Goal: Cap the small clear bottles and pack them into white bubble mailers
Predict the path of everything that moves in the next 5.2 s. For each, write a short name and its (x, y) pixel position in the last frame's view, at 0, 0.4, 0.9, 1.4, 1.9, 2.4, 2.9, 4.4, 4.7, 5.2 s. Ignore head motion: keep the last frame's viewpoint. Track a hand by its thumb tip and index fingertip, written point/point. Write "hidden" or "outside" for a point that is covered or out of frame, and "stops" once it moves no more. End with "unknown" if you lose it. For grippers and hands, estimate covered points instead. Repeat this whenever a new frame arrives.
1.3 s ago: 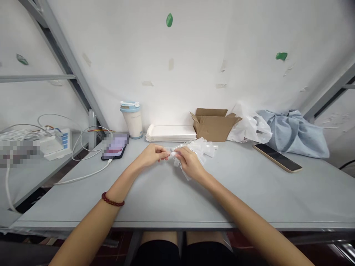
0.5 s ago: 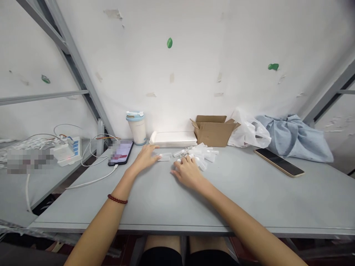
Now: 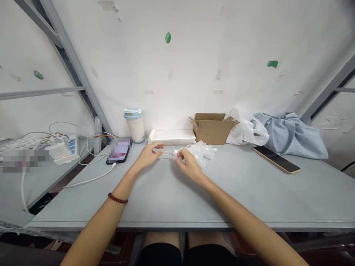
left hand: (163, 151)/(166, 146) (168, 147)/(170, 147) (165, 145)/(166, 149) (167, 146)/(169, 150) (168, 148)/(169, 153) (172, 153)/(170, 160) (168, 152)/(169, 155) (170, 154)/(169, 160) (172, 153)/(172, 158) (172, 153)/(172, 158)
right hand: (177, 159)/(177, 158) (178, 154)/(179, 150) (176, 156)/(172, 152) (177, 156)/(171, 153) (177, 156)/(171, 155) (179, 158)/(174, 157) (177, 158)/(172, 156) (180, 160)/(184, 165) stops

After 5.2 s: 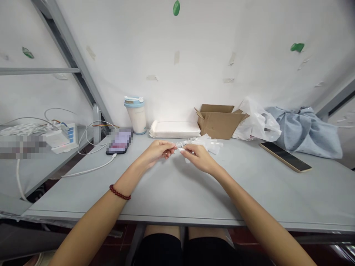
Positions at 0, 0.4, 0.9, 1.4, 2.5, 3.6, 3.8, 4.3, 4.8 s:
small clear bottle with white cap: (185, 151) (185, 149) (185, 152) (180, 150) (168, 151) hidden hidden hidden hidden
left hand: (176, 145)/(176, 151) (177, 146)/(177, 151) (179, 148)/(178, 154) (176, 148)/(175, 152) (159, 143)/(160, 145) (170, 142)/(170, 146) (172, 143)/(172, 146) (172, 141)/(173, 144) (172, 141)/(174, 143)
right hand: (182, 150)/(190, 158) (183, 151)/(191, 157) (183, 153)/(190, 159) (178, 152)/(179, 157) (180, 149)/(176, 150) (186, 140)/(187, 139) stops

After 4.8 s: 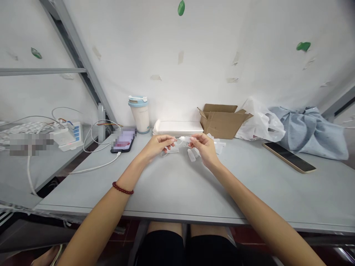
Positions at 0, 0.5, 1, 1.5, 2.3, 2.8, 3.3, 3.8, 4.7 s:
small clear bottle with white cap: (186, 140) (186, 141) (187, 140) (186, 144) (185, 144) (185, 144) (184, 144) (172, 151) (172, 151)
left hand: (176, 140)/(177, 142) (176, 141)/(177, 144) (178, 141)/(177, 147) (177, 144)/(177, 150) (179, 143)/(177, 148) (179, 145)/(178, 147) (179, 144)/(177, 148) (157, 127)/(156, 131) (161, 142)/(162, 138)
right hand: (191, 137)/(192, 138) (190, 139)/(192, 139) (193, 137)/(194, 137) (191, 141)/(193, 142) (190, 142)/(190, 143) (191, 143)/(191, 144) (190, 145)/(191, 146) (189, 149)/(187, 147) (188, 149)/(187, 149)

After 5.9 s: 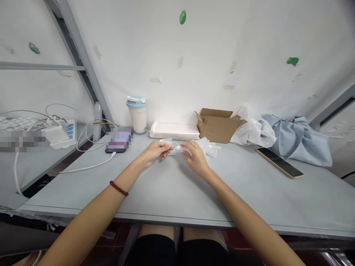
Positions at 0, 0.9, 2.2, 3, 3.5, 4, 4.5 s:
small clear bottle with white cap: (182, 149) (180, 152) (168, 153) hidden hidden hidden hidden
small clear bottle with white cap: hidden hidden hidden (187, 147) (185, 149) (184, 151) (184, 154)
left hand: (174, 145)/(172, 151) (177, 149)/(172, 157) (159, 143)/(159, 141) (177, 147)/(172, 155) (176, 146)/(173, 153) (178, 149)/(173, 155) (179, 152)/(175, 158)
right hand: (183, 150)/(179, 147) (184, 155)/(177, 156) (195, 147)/(193, 144) (185, 149)/(183, 146) (183, 150)/(181, 148) (182, 152)/(180, 150) (182, 154)/(179, 152)

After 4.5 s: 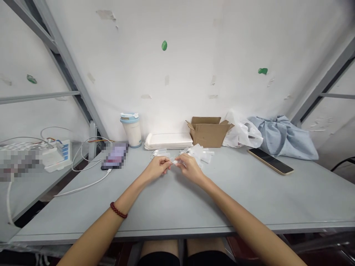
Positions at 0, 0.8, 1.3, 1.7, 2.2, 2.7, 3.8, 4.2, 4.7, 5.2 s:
small clear bottle with white cap: (179, 163) (177, 159) (176, 160) (164, 164) (164, 164) (164, 164) hidden hidden hidden hidden
small clear bottle with white cap: hidden hidden hidden hidden hidden (182, 151) (178, 155) (177, 157) (177, 158) (176, 155)
left hand: (173, 162)/(170, 168) (172, 161)/(169, 165) (170, 160)/(167, 163) (158, 160)/(155, 163) (151, 151)/(150, 152) (164, 153)/(165, 152) (170, 154)/(169, 161) (172, 158)/(170, 162) (172, 159)/(171, 164) (169, 152)/(170, 158)
right hand: (177, 163)/(174, 162) (176, 161)/(173, 159) (175, 161)/(174, 158) (178, 161)/(178, 160) (176, 164)/(179, 163) (185, 149)/(184, 151) (181, 151)/(179, 155) (180, 153)/(180, 158) (180, 154)/(178, 158) (181, 150)/(181, 159)

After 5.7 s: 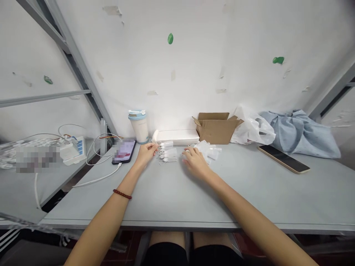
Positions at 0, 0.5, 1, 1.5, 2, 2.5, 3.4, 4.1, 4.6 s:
small clear bottle with white cap: hidden hidden (197, 152) (193, 151) (186, 154) stops
left hand: (161, 145)/(160, 148) (157, 147)/(158, 150) (160, 147)/(162, 150) (167, 146)/(168, 149) (177, 154)/(176, 159) (179, 154)/(178, 160) (179, 155)/(176, 161) (181, 156)/(177, 163) (179, 152)/(179, 157)
right hand: (185, 159)/(182, 153) (194, 153)/(190, 148) (199, 154)/(198, 153) (192, 151)/(189, 152) (186, 153)/(183, 155) (185, 156)/(181, 158) stops

